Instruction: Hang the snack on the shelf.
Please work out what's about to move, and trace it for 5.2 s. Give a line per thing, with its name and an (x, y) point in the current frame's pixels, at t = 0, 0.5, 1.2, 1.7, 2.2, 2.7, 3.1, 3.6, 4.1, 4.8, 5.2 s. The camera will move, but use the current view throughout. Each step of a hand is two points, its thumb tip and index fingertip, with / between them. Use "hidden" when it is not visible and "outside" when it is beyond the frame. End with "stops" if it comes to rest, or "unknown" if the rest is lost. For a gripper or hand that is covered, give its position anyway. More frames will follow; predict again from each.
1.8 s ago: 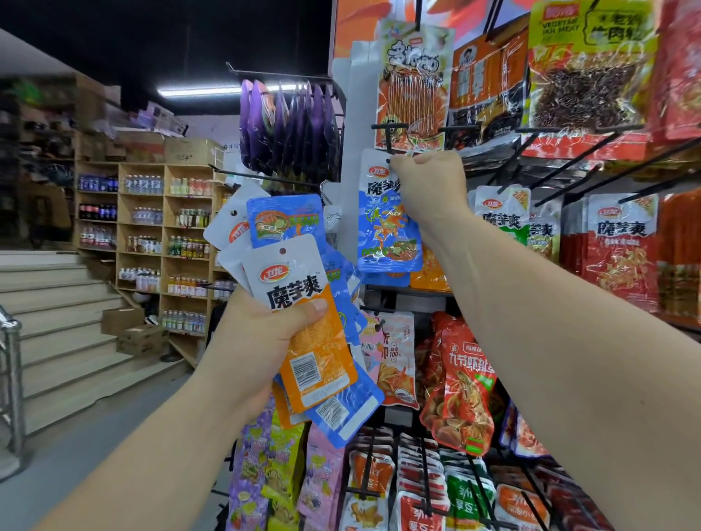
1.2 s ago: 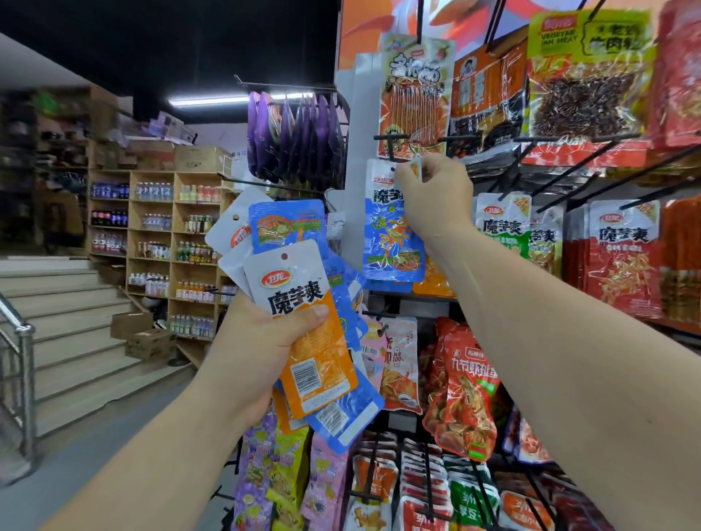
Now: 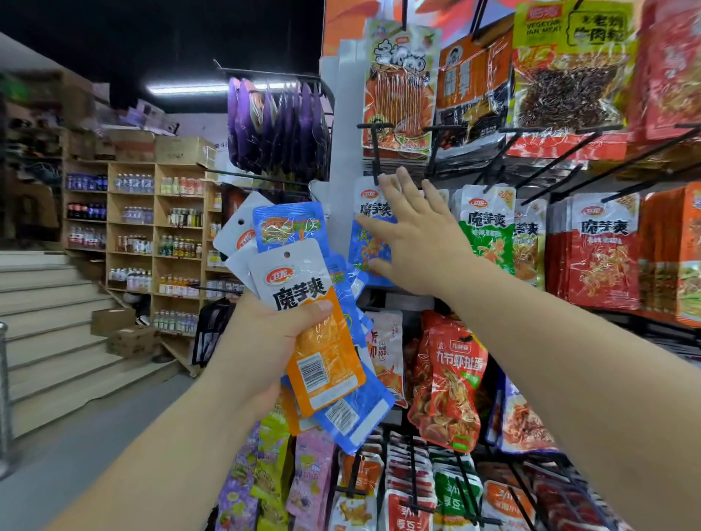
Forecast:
orange konjac snack packet: (308, 326) (304, 344) (309, 523) (361, 466) (366, 455) (463, 334) (440, 225) (432, 235) (422, 238) (426, 225) (425, 233)
blue konjac snack packet: (352, 403) (358, 426) outside outside outside (352, 409) (365, 369) (361, 379) (358, 379) (334, 381) (347, 391)
blue konjac snack packet: hidden hidden hidden (296, 472) (325, 391) (353, 313) (358, 284) (361, 295) (360, 298) (332, 298) (336, 302)
blue konjac snack packet: (291, 226) (281, 241) (276, 410) (274, 418) (299, 375) (317, 254) (335, 236) (335, 247) (336, 248) (293, 250) (307, 254)
orange konjac snack packet: (292, 414) (296, 440) outside outside outside (317, 458) (334, 406) (330, 414) (328, 415) (305, 421) (315, 430)
blue konjac snack packet: (240, 228) (230, 250) (221, 434) (222, 427) (236, 357) (254, 244) (285, 231) (285, 240) (285, 240) (240, 248) (255, 251)
left hand: (330, 307)/(322, 277) (325, 322)/(322, 292) (320, 492)/(314, 459) (323, 484)/(313, 451) (350, 430)/(342, 399) (350, 322)/(341, 290) (361, 294)/(356, 266) (360, 305)/(353, 275) (361, 308)/(358, 283) (328, 303)/(322, 279) (346, 307)/(317, 285)
right hand: (363, 257)/(356, 208) (365, 238)/(363, 205) outside/(329, 472) (362, 480)/(373, 443) (377, 468)/(352, 430) (452, 299)/(475, 265) (464, 162)/(473, 189) (451, 175)/(461, 197) (422, 268)/(411, 215) (386, 281)/(359, 259) (379, 286)/(362, 257)

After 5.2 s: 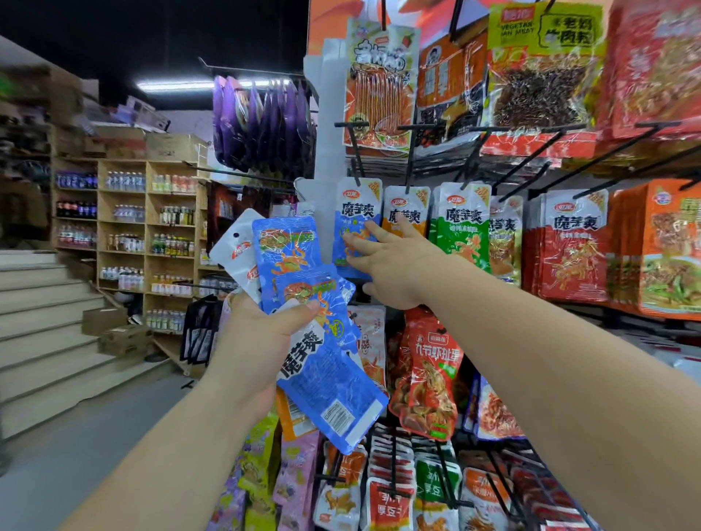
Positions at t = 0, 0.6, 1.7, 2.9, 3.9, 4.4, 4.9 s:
blue konjac snack packet: (325, 381) (337, 424) (327, 518) (350, 218) (351, 215) (353, 228) (348, 228)
blue konjac snack packet: (315, 296) (319, 330) outside (302, 362) (291, 372) (304, 378) (312, 385)
blue konjac snack packet: (287, 250) (281, 277) (260, 432) (258, 273) (251, 275) (263, 281) (265, 276)
orange konjac snack packet: (294, 418) (306, 471) outside (269, 423) (259, 431) (268, 440) (269, 441)
blue konjac snack packet: (235, 246) (225, 280) (202, 418) (207, 261) (197, 267) (209, 272) (205, 266)
left hand: (324, 300)/(298, 279) (324, 339)/(317, 310) (286, 464)/(293, 442) (281, 301)/(286, 286) (274, 310)/(279, 293) (284, 316)/(286, 296) (288, 312)/(288, 291)
right hand: (361, 280)/(344, 253) (316, 420)/(346, 342) outside/(309, 493) (363, 173)/(381, 196) (367, 159)/(375, 186) (354, 234)/(366, 194) (341, 233)/(344, 213)

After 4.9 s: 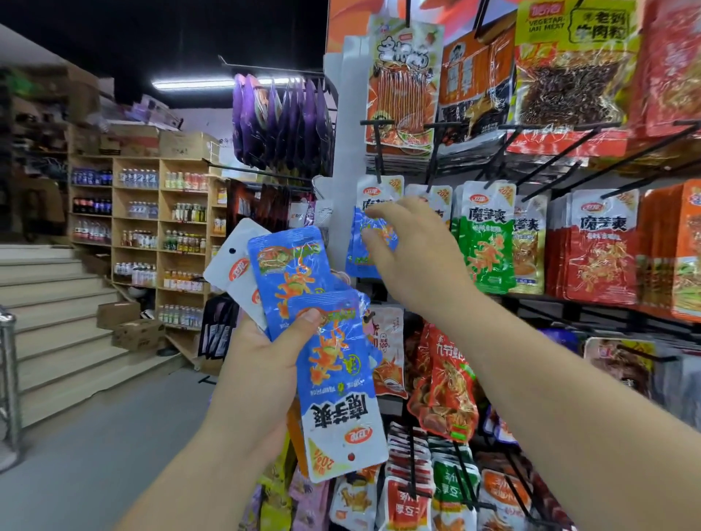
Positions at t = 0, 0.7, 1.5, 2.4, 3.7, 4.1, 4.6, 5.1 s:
blue konjac snack packet: (372, 227) (381, 307) (381, 307) hidden hidden hidden hidden hidden
blue konjac snack packet: (337, 383) outside outside (391, 214) (377, 207) (376, 206) (372, 224) (378, 225)
blue konjac snack packet: (291, 274) (282, 470) outside (305, 320) (301, 296) (298, 302) (303, 308) (306, 313)
blue konjac snack packet: hidden hidden outside (344, 389) (334, 364) (332, 370) (337, 379) (350, 381)
orange konjac snack packet: (297, 438) outside outside (303, 419) (294, 391) (291, 397) (295, 405) (305, 413)
blue konjac snack packet: (233, 263) (228, 441) (211, 516) (242, 257) (239, 229) (238, 233) (242, 240) (241, 247)
left hand: (314, 310)/(313, 289) (286, 474)/(295, 459) outside (300, 296)/(298, 278) (292, 277)/(293, 258) (291, 281)/(292, 262) (297, 290)/(297, 269) (300, 294)/(301, 271)
right hand: (365, 231)/(368, 211) outside/(338, 528) outside/(388, 521) (396, 154)/(422, 186) (392, 159)/(409, 182) (388, 156)/(408, 181) (379, 206)/(402, 184) (380, 255)/(369, 217)

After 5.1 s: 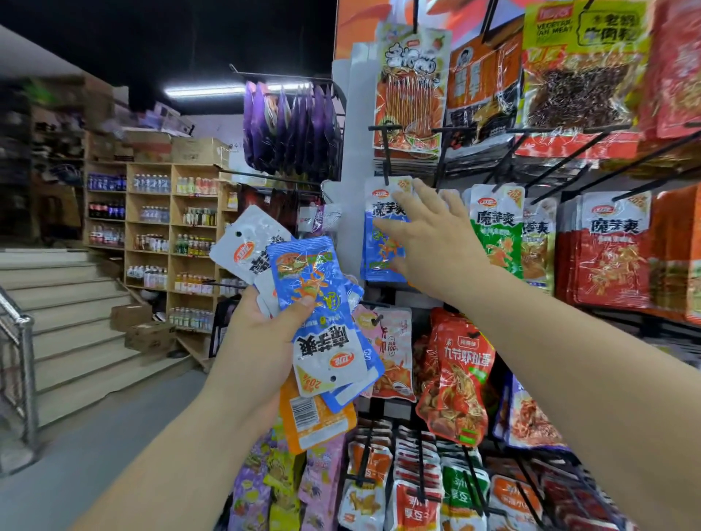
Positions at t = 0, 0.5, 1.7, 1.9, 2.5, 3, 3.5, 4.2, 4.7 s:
blue konjac snack packet: (315, 315) (326, 387) (416, 517) (401, 472) (392, 215) (379, 216) (378, 229) (383, 226) (383, 226)
blue konjac snack packet: (358, 383) (354, 484) (319, 463) (335, 439) (306, 299) (307, 303) (312, 310) (319, 347) (383, 361)
orange konjac snack packet: (314, 414) (329, 509) outside outside (293, 392) (294, 389) (300, 393) (305, 440) (309, 417)
blue konjac snack packet: (252, 251) (255, 322) (250, 387) (259, 365) (228, 234) (235, 245) (241, 252) (251, 283) (288, 294)
left hand: (309, 297)/(310, 274) (322, 369)/(313, 343) (303, 451)/(292, 415) (318, 428)/(306, 398) (292, 287)/(278, 258) (292, 292)/(274, 267) (297, 299)/(285, 270) (304, 334)/(293, 298) (312, 344)/(312, 315)
right hand: (387, 258)/(377, 221) (315, 423)/(343, 373) (396, 467)/(402, 401) (388, 409)/(401, 389) (409, 155)/(427, 178) (395, 164)/(413, 184) (393, 189)/(409, 190) (359, 248)/(374, 237) (388, 312)/(384, 302)

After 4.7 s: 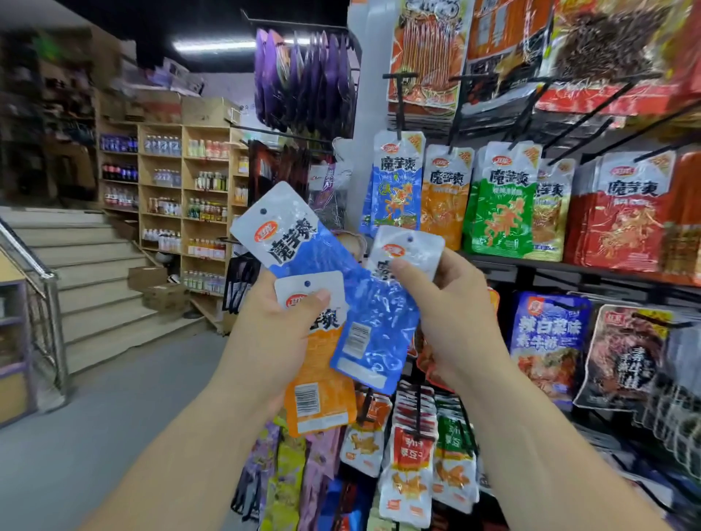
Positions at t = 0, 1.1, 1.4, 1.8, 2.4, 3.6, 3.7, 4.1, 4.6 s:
blue konjac snack packet: (387, 309) (393, 153) (385, 160) (382, 162) (388, 171) (397, 176) (400, 177) (432, 158) (432, 158)
orange konjac snack packet: (315, 356) (314, 295) (310, 295) (310, 298) (313, 305) (328, 321) (331, 323) (354, 316) (428, 297)
blue konjac snack packet: (298, 243) (299, 209) (293, 209) (296, 210) (298, 216) (316, 223) (316, 224) (343, 220) (395, 208)
left hand: (320, 291)/(321, 264) (315, 236)/(317, 220) (311, 237)/(312, 222) (313, 238)/(312, 223) (314, 246)/(315, 230) (331, 257)/(330, 238) (333, 258)/(332, 241) (363, 250)/(366, 238) (415, 221)/(426, 226)
right hand: (394, 263)/(391, 253) (413, 116)/(435, 123) (412, 120)/(431, 128) (409, 124)/(433, 135) (417, 125)/(428, 146) (402, 237)/(379, 187) (403, 242)/(384, 191) (396, 184)/(392, 199) (418, 262)/(431, 254)

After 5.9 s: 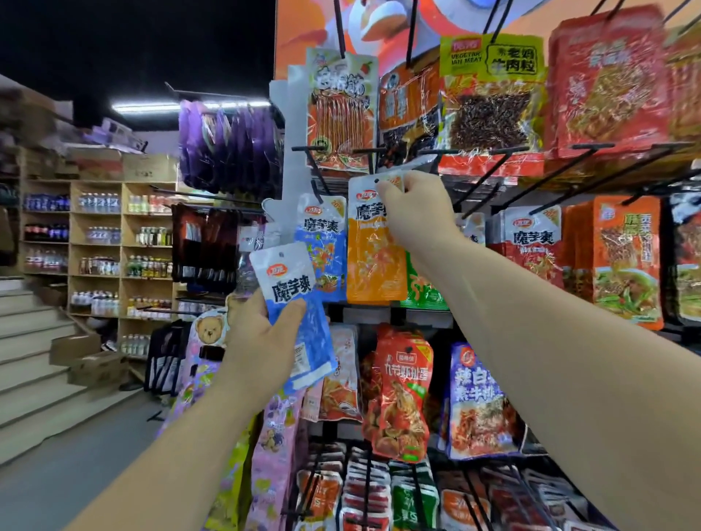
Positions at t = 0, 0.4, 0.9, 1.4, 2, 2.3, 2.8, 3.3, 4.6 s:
orange konjac snack packet: (376, 240) (371, 240) (368, 252) (369, 255) (369, 282) stops
blue konjac snack packet: (296, 315) (292, 323) (294, 324) (295, 324) (331, 269) (340, 268) (313, 236) (314, 242) (320, 242)
left hand: (297, 297)/(303, 295) (297, 300)/(297, 296) (297, 304)/(299, 298) (295, 305)/(300, 300) (363, 290)/(330, 285) (310, 232)/(305, 223) (312, 173)/(305, 194) (303, 187)/(292, 214) (315, 228)/(297, 207)
right hand: (383, 179)/(402, 199) (385, 186)/(400, 200) (372, 243)/(386, 209) (370, 282)/(356, 245) (327, 241)/(343, 267) (336, 208)/(342, 224) (331, 185)/(344, 202) (334, 184)/(342, 215) (327, 233)/(346, 203)

